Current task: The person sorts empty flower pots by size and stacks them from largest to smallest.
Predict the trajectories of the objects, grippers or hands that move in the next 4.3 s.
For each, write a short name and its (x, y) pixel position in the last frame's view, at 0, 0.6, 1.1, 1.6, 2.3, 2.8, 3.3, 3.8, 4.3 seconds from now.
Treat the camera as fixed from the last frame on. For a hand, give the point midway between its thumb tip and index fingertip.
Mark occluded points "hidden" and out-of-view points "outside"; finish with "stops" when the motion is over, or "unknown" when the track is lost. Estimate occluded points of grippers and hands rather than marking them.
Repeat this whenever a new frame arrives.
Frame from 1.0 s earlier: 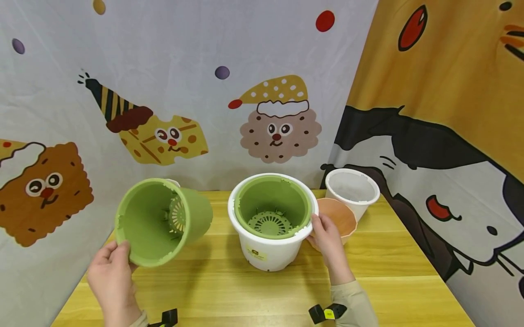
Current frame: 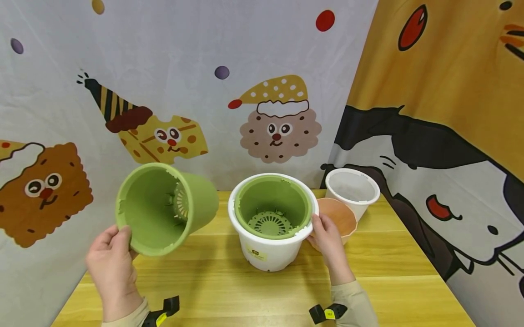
smaller green flower pot: (165, 208) (179, 193) (202, 185) (222, 183) (241, 185) (251, 191) (257, 196) (263, 200) (266, 201)
left hand: (127, 223) (141, 206) (164, 193) (185, 188) (205, 188) (217, 189) (224, 191) (231, 191) (234, 189)

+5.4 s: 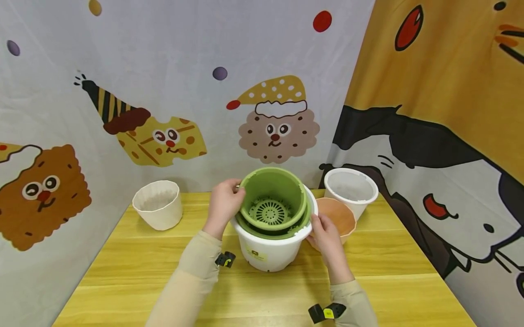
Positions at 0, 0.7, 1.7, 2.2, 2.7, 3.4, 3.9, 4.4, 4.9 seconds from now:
left hand: (244, 185) (246, 186) (248, 184) (244, 183) (238, 185) (229, 191) (228, 197) (230, 202) (232, 203)

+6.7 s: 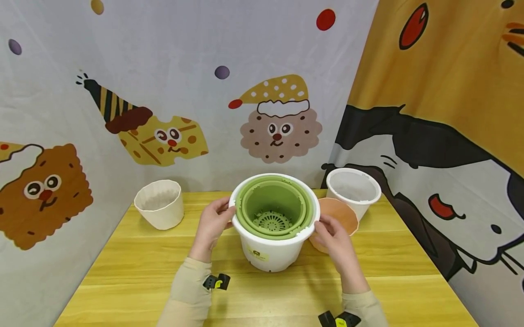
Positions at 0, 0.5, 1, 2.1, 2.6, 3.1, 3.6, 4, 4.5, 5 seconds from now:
right hand: (319, 219) (330, 219) (348, 216) (388, 209) (392, 206) (392, 199) (393, 194) (392, 196) (387, 196) (379, 195)

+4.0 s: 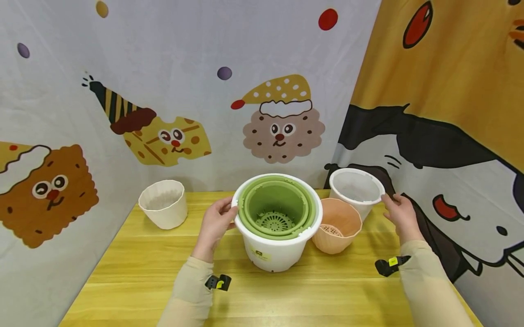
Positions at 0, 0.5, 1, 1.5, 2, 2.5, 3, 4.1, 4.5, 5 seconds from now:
small white flower pot: (356, 193) (356, 193) (356, 192) (356, 193) (361, 193) (366, 196) (370, 198) (379, 192) (375, 184) (367, 175)
right hand: (395, 196) (390, 196) (382, 196) (383, 199) (387, 208) (394, 215) (399, 219) (410, 212) (405, 203) (397, 192)

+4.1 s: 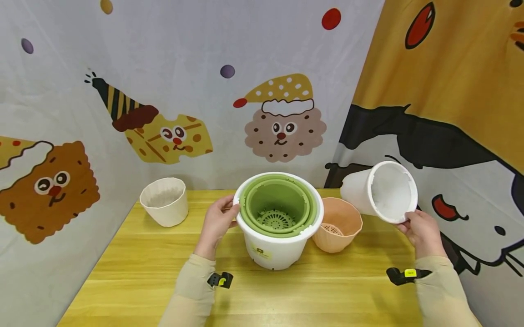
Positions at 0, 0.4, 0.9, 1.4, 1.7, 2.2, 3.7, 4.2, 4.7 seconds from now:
small white flower pot: (380, 192) (376, 184) (368, 174) (358, 169) (352, 167) (339, 167) (307, 180) (300, 186) (296, 191)
right hand: (410, 212) (405, 203) (397, 191) (390, 183) (385, 181) (373, 181) (343, 184) (335, 183) (329, 182)

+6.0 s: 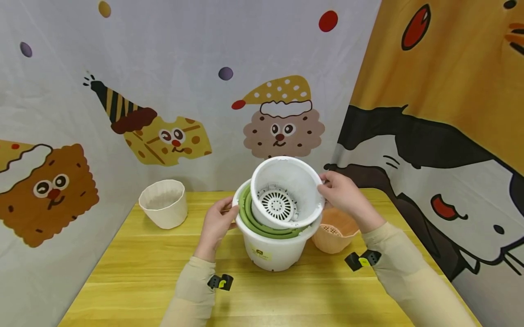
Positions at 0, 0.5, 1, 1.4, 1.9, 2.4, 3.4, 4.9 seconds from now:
small white flower pot: (287, 193) (277, 201) stops
right hand: (318, 184) (314, 185) (316, 189) (318, 188) (323, 186) (335, 185) (355, 193) (356, 203)

